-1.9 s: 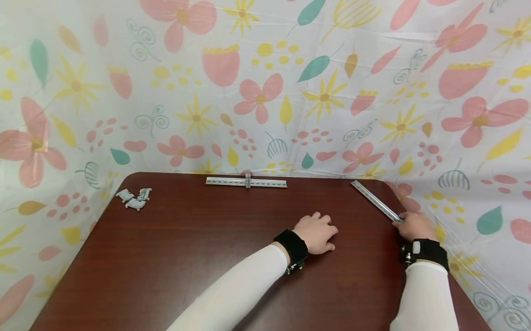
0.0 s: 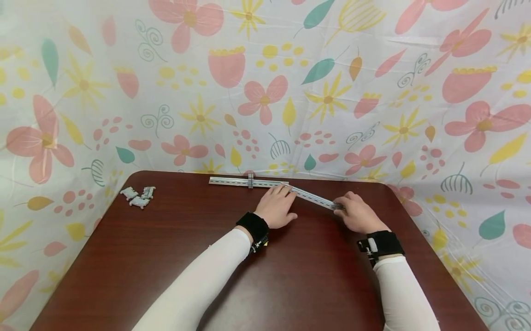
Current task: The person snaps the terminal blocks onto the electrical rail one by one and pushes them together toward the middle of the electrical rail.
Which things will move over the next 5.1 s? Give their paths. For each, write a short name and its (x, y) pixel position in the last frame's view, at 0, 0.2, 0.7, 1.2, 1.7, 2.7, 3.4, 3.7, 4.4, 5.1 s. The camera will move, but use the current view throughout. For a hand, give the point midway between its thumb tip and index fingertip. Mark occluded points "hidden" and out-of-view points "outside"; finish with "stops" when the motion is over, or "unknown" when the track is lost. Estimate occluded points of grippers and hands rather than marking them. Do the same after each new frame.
slotted metal DIN rail: (314, 199) (303, 200) (286, 207) (273, 213) (257, 219) (249, 230) stops
left hand: (305, 204) (296, 205) (279, 207) (263, 214) (246, 218) (232, 231) (231, 232) (231, 231) (228, 225) (163, 193)
right hand: (343, 209) (334, 209) (318, 212) (302, 217) (284, 221) (274, 232) stops

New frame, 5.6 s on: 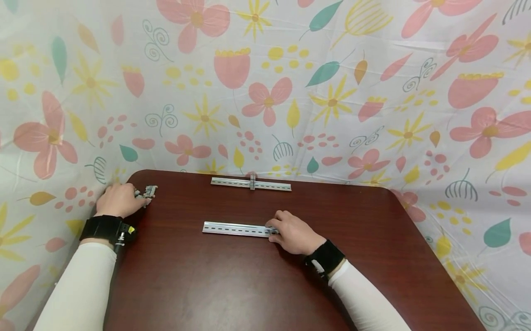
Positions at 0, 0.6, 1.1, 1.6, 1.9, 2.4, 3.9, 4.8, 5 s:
gray terminal block: hidden (143, 197) (144, 198) (145, 199) (145, 199) (150, 198) (212, 198) (237, 211) (239, 212)
left hand: (148, 202) (152, 206) (151, 204) (151, 205) (152, 204) (156, 207) (219, 203) (245, 212) (247, 214)
right hand: (275, 234) (275, 234) (276, 234) (275, 234) (275, 234) (275, 234) (270, 225) (248, 212) (249, 215)

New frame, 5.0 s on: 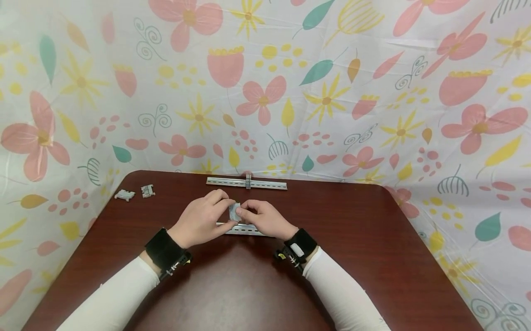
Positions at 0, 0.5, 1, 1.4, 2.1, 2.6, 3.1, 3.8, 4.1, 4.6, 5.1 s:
gray terminal block: (235, 211) (238, 214) (242, 212) (245, 210) (246, 210) (245, 211) (242, 215) (239, 222) (239, 224) (239, 228) hidden
left hand: (243, 213) (245, 216) (241, 213) (233, 227) (231, 231) stops
right hand: (245, 214) (248, 218) (254, 215) (256, 214) (257, 214) (257, 213) (252, 215) (250, 218) (249, 219) (248, 224) (248, 227)

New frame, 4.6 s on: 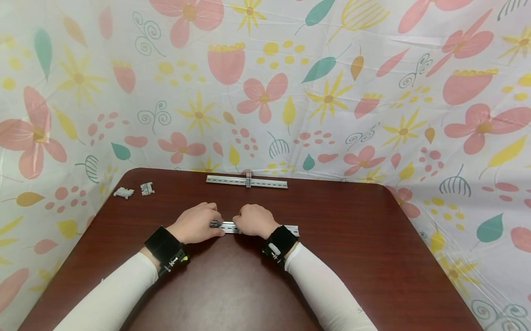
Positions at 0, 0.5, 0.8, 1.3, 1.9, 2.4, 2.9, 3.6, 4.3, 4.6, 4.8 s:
left hand: (231, 231) (230, 232) (230, 232) (230, 232) (230, 232) (230, 232) (230, 232) (229, 229) (197, 194) (178, 186) (168, 185)

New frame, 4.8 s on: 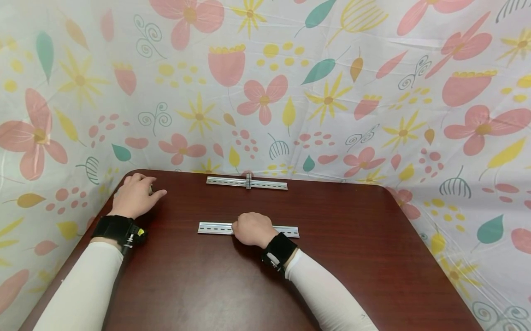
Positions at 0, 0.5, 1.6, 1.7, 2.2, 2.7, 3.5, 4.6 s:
gray terminal block: hidden hidden (128, 193) (128, 193) (129, 193) (131, 194) (138, 191) (171, 186)
left hand: (168, 186) (151, 186) (143, 197) (143, 197) (140, 197) (139, 196) (144, 197) (180, 185)

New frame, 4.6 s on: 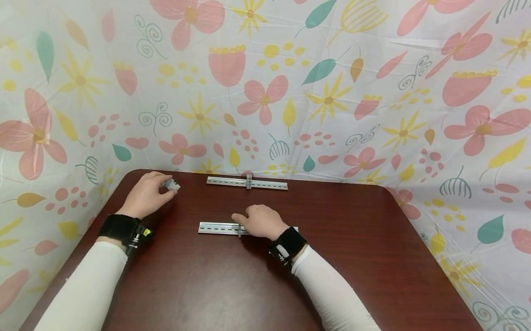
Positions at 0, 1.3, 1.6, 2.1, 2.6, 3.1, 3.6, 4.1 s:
gray terminal block: (172, 186) (224, 205) (227, 207) (232, 211) (233, 211) (239, 207) (245, 205) (248, 206)
left hand: (181, 185) (235, 205) (238, 208) (242, 212) (241, 212) (237, 214) (233, 229) (230, 234)
right hand: (250, 223) (242, 212) (242, 214) (240, 215) (242, 214) (252, 209) (256, 207) (259, 208)

